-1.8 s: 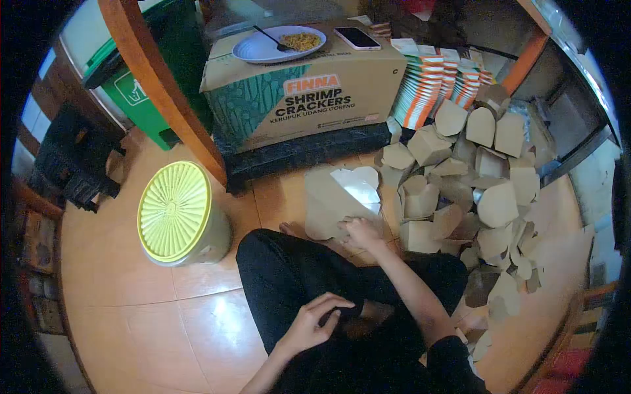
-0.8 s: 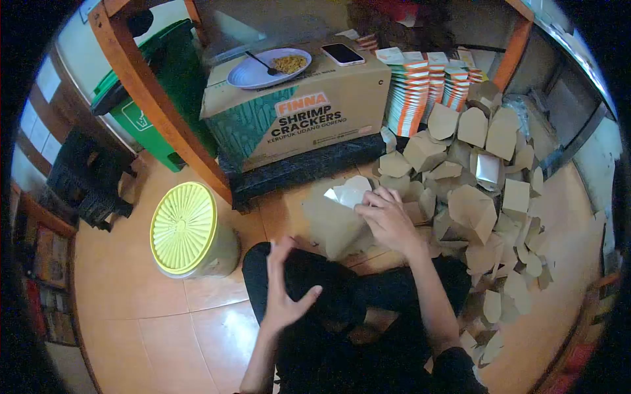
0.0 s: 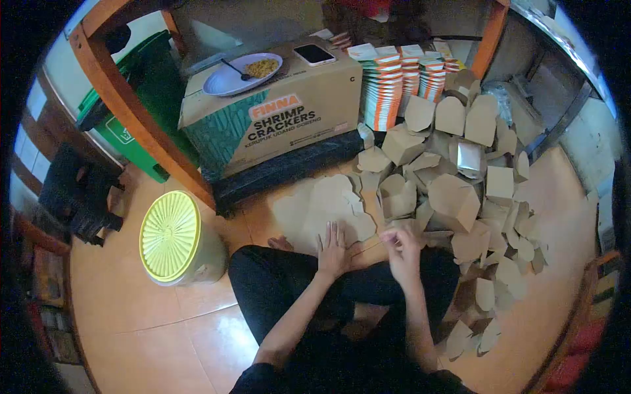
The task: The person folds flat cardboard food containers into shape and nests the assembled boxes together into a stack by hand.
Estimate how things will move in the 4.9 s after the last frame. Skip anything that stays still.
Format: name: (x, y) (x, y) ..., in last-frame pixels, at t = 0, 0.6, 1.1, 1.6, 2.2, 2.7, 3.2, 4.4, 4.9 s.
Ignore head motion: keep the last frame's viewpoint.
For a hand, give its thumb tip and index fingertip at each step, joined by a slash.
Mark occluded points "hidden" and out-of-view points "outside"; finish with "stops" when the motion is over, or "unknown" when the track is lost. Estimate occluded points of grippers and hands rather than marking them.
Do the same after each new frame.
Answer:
brown cardboard food container: (320, 212) (326, 213) (332, 230) (341, 275) (346, 239) (331, 250) (357, 265) (343, 289) (350, 302)
left hand: (349, 253)/(342, 227) (346, 232)/(339, 226) (301, 258)/(309, 236) (322, 280)/(329, 267) (339, 272)/(342, 266) (334, 283)/(347, 262) (334, 279)/(344, 268) (348, 298)/(347, 289) (350, 308)/(348, 293)
right hand: (386, 237)/(385, 238) (385, 255)/(384, 254) (343, 219)/(351, 184) (349, 249)/(354, 240) (368, 259)/(380, 262) (368, 254)/(369, 238) (360, 255)/(358, 229) (360, 285)/(370, 280) (369, 294)/(365, 282)

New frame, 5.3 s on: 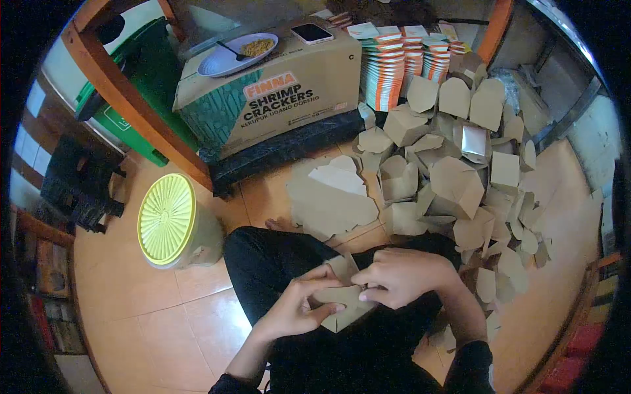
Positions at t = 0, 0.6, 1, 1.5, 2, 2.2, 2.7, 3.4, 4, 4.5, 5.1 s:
brown cardboard food container: (343, 295) (336, 256) (340, 272) (332, 252) (335, 254) (336, 260) (331, 263) (332, 265) (333, 265) (337, 279) (338, 290)
left hand: (342, 309)/(345, 293) (318, 263)/(330, 267) (321, 279)/(331, 263) (329, 262)/(330, 251) (348, 286)/(351, 266) (353, 296)/(355, 276) (329, 278)/(341, 263) (330, 279)/(348, 262) (326, 275)/(342, 260) (335, 284)/(345, 276) (329, 303)/(338, 281)
right hand: (367, 298)/(372, 290) (328, 320)/(304, 311) (345, 259)/(345, 237) (352, 266)/(369, 262) (373, 243)/(384, 234) (373, 242)/(375, 226) (364, 261)/(361, 231) (366, 260)/(369, 247) (369, 239)/(375, 248) (344, 271)/(331, 255) (354, 277)/(342, 272)

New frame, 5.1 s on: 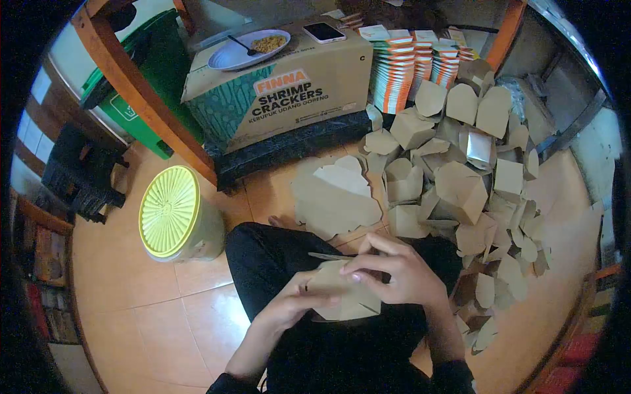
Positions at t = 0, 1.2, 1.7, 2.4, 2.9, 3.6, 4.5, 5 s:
brown cardboard food container: (343, 289) (341, 290) (360, 258) hidden hidden hidden hidden hidden
brown cardboard food container: (336, 196) (336, 196) (336, 196) (329, 194) (309, 193) (302, 250) (300, 220) (284, 237)
left hand: (334, 302)/(343, 280) (346, 296)/(354, 280) (348, 270)/(353, 239) (324, 296)/(335, 291) (297, 262)/(280, 229) (296, 254)/(315, 237) (316, 264)/(318, 246) (315, 275)/(329, 254)
right hand: (360, 276)/(348, 270) (372, 294)/(355, 274) (384, 265)/(391, 261) (340, 234)/(331, 221) (342, 202)/(337, 193) (321, 219)/(340, 191) (348, 243)/(360, 244) (347, 245)/(355, 222)

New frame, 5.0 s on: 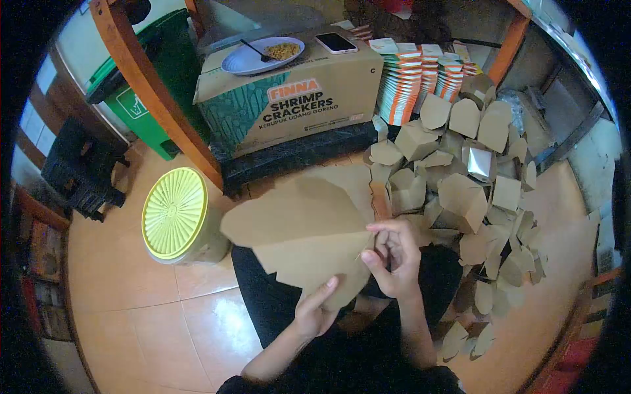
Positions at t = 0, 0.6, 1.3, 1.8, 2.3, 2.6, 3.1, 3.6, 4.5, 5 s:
brown cardboard food container: (306, 241) (353, 270) (333, 278) (336, 274) (339, 273) (335, 270) (333, 268) (348, 268) (341, 241) (329, 255)
left hand: (330, 280)/(342, 259) (348, 285)/(357, 283) (314, 279)/(328, 258) (340, 282)/(342, 272) (342, 285)/(340, 271) (343, 299)/(349, 283) (323, 274)/(336, 269) (332, 282)/(340, 265) (342, 279)/(343, 268) (343, 292)/(342, 263)
right hand: (363, 250)/(371, 229) (356, 262)/(346, 226) (363, 268)/(344, 251) (357, 272)/(356, 266) (363, 274)/(361, 263) (372, 286)/(365, 273) (348, 311)/(341, 306) (358, 262)/(362, 224) (369, 261)/(382, 260) (369, 271)/(380, 252)

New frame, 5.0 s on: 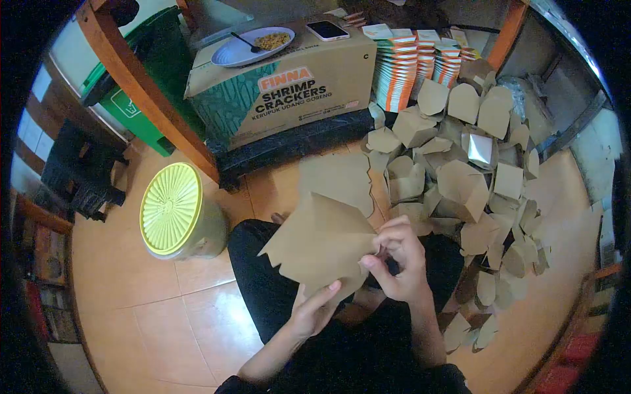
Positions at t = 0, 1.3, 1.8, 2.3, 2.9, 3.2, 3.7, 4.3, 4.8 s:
brown cardboard food container: (320, 246) (326, 275) (325, 270) (330, 273) (359, 255) (514, 194) (499, 199) stops
brown cardboard food container: (461, 189) (461, 189) (461, 189) (461, 189) (461, 189) (461, 189) (461, 189) (461, 189) (496, 195)
left hand: (335, 285)/(335, 254) (321, 290)/(326, 259) (331, 289)/(333, 272) (335, 297)/(339, 274) (347, 276)/(345, 245) (353, 276)/(360, 259) (313, 275)/(323, 269) (329, 271)/(337, 265) (359, 274)/(362, 256)
right hand: (361, 262)/(372, 243) (353, 268)/(328, 252) (357, 271)/(365, 264) (368, 279)/(361, 269) (380, 264)/(390, 261) (466, 214)/(473, 201) (349, 242)/(347, 233) (392, 224)/(397, 199) (483, 221)/(516, 202)

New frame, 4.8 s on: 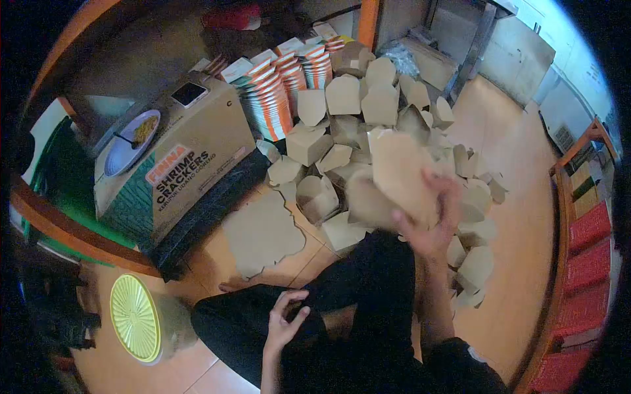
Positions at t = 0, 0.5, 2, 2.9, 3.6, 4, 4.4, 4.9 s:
brown cardboard food container: (396, 182) (258, 288) (280, 333) (285, 278) (286, 275) (287, 275) (259, 292) (274, 284)
brown cardboard food container: hidden hidden (267, 301) (298, 267) (292, 266) (292, 264) (286, 268) (275, 274)
brown cardboard food container: (317, 198) (317, 198) (317, 198) (317, 198) (317, 198) (275, 216) (250, 260) (291, 247)
left hand: (310, 310)/(304, 293) (271, 308)/(257, 291) (285, 317)/(241, 312) (302, 289)/(274, 258) (297, 286)/(262, 258) (298, 289)/(263, 260) (281, 295)/(225, 253) (269, 285)/(239, 256)
right hand: (394, 215)/(422, 177) (296, 275)/(293, 260) (289, 333)/(270, 313) (296, 281)/(287, 266) (283, 253)/(282, 248) (281, 216)/(285, 210) (238, 241)/(238, 248) (294, 281)/(276, 232)

